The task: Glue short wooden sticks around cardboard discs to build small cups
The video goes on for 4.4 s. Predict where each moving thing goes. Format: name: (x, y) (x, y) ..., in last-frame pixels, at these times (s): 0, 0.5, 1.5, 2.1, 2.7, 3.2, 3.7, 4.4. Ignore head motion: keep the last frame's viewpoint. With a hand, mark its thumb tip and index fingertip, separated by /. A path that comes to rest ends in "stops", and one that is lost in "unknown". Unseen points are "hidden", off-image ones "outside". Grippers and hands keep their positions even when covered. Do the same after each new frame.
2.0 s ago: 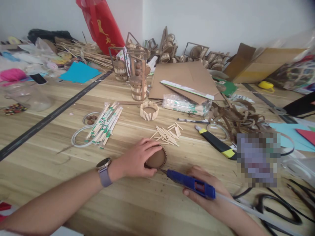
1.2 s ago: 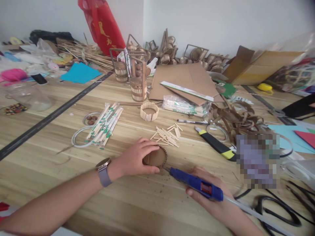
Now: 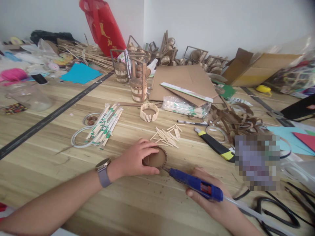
blue hot glue gun: (197, 184) (196, 184) (197, 184) (206, 169) (199, 146) stops
brown cardboard disc with corrugated rim: (156, 158) (156, 158) (156, 159) (156, 161) (157, 168) (157, 167) (156, 160) (156, 160)
short wooden stick: hidden hidden hidden hidden hidden hidden (170, 166) (162, 173)
left hand: (160, 176)/(160, 153) (160, 176)/(160, 153) (160, 176)/(161, 154) (159, 179)/(162, 153) (156, 184)/(163, 162) (157, 184)/(164, 162) (157, 176)/(162, 155) (157, 175)/(162, 156)
right hand: (185, 187)/(195, 192) (185, 186)/(196, 192) (184, 186)/(197, 193) (194, 168)/(193, 169) (195, 154)/(193, 153) (165, 145)/(159, 142) (170, 166)/(168, 169) (165, 172)/(161, 177)

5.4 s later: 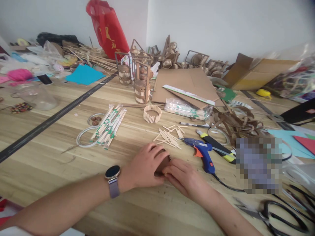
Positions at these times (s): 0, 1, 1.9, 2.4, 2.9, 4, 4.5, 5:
blue hot glue gun: (202, 149) (200, 148) (204, 161) (193, 174) (190, 174) (190, 175) (190, 174) (208, 156)
brown cardboard disc with corrugated rim: (161, 164) (159, 159) (158, 158) stops
left hand: (165, 176)/(170, 155) (162, 169)/(167, 151) (159, 166)/(166, 148) stops
right hand: (165, 173)/(164, 178) (200, 157)/(203, 158) (193, 167)/(193, 170) (186, 179)/(186, 180) (183, 180)/(184, 182) (182, 179)/(184, 182) (182, 180)/(186, 183) (199, 155)/(197, 160)

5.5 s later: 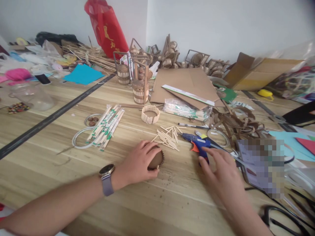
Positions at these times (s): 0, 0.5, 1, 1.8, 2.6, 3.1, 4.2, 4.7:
blue hot glue gun: (200, 144) (199, 145) (199, 145) (199, 145) (199, 145) (199, 145) (199, 144) (198, 152)
short wooden stick: hidden hidden (172, 157) (163, 168) (162, 167) (162, 167) (161, 166) (159, 164)
right hand: (199, 157)/(199, 149) (178, 154)/(176, 157) (180, 158)/(172, 153) (167, 169)/(163, 173) (165, 167)/(162, 171) (165, 167)/(162, 171) (198, 152)/(201, 153) (190, 158)/(197, 165)

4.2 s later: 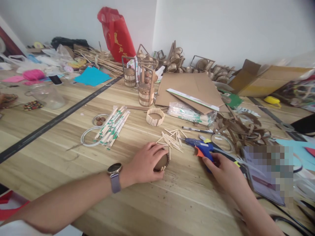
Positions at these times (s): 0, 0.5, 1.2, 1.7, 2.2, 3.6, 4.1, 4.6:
blue hot glue gun: (203, 148) (203, 156) (194, 170) (189, 173) (187, 174) hidden (197, 143) (198, 147)
short wooden stick: (162, 168) (160, 166) stops
short wooden stick: (164, 168) (162, 165) stops
short wooden stick: (170, 153) (170, 153) (170, 153) (170, 153) (170, 153) (170, 153) (170, 153) (172, 162)
left hand: (163, 171)/(169, 153) (159, 168)/(168, 150) (158, 165)/(167, 148) unknown
right hand: (202, 156)/(204, 157) (194, 161)/(200, 168) (183, 173)/(181, 172) (180, 176)/(184, 180) (179, 176)/(183, 182) unknown

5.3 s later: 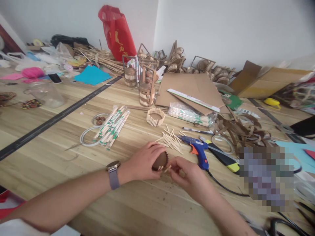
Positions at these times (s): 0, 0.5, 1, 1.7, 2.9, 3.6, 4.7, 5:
blue hot glue gun: (198, 148) (198, 148) (198, 148) (199, 147) (196, 173) (191, 179) stops
right hand: (172, 170)/(168, 172) (168, 168)/(164, 171) (167, 167)/(164, 171) (197, 151)/(200, 153) (187, 178)/(182, 175) (184, 185)/(184, 177) (183, 184)/(183, 178) (182, 184)/(184, 180)

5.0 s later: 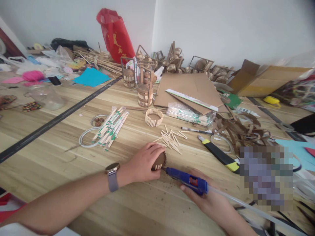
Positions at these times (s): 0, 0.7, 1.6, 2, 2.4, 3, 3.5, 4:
blue hot glue gun: (188, 180) (203, 151) (200, 149) stops
brown cardboard disc with corrugated rim: (158, 161) (158, 160) (158, 160) (158, 161) (160, 164) (162, 167) stops
short wooden stick: (156, 167) (156, 168) (156, 168) (157, 168) (157, 172) stops
short wooden stick: (158, 167) (159, 168) (159, 168) (159, 168) (160, 172) stops
short wooden stick: (160, 167) (161, 167) (161, 167) (162, 167) (162, 172) (164, 175) stops
short wooden stick: hidden hidden (177, 163) (176, 162) (173, 173) (167, 176) (165, 175) (165, 174)
left hand: (157, 169)/(170, 151) (157, 169)/(168, 150) (157, 169)/(168, 150) (158, 170)/(169, 151) (159, 175)/(171, 153) (160, 180)/(173, 157) (162, 181)/(174, 159) (164, 178)/(173, 158)
right hand: (181, 184)/(182, 180) (204, 157)/(201, 156) (182, 162)/(181, 167) (182, 166)/(176, 162) (174, 174)/(170, 176) (168, 175)/(163, 179) (167, 174)/(162, 177) (182, 165)/(180, 163)

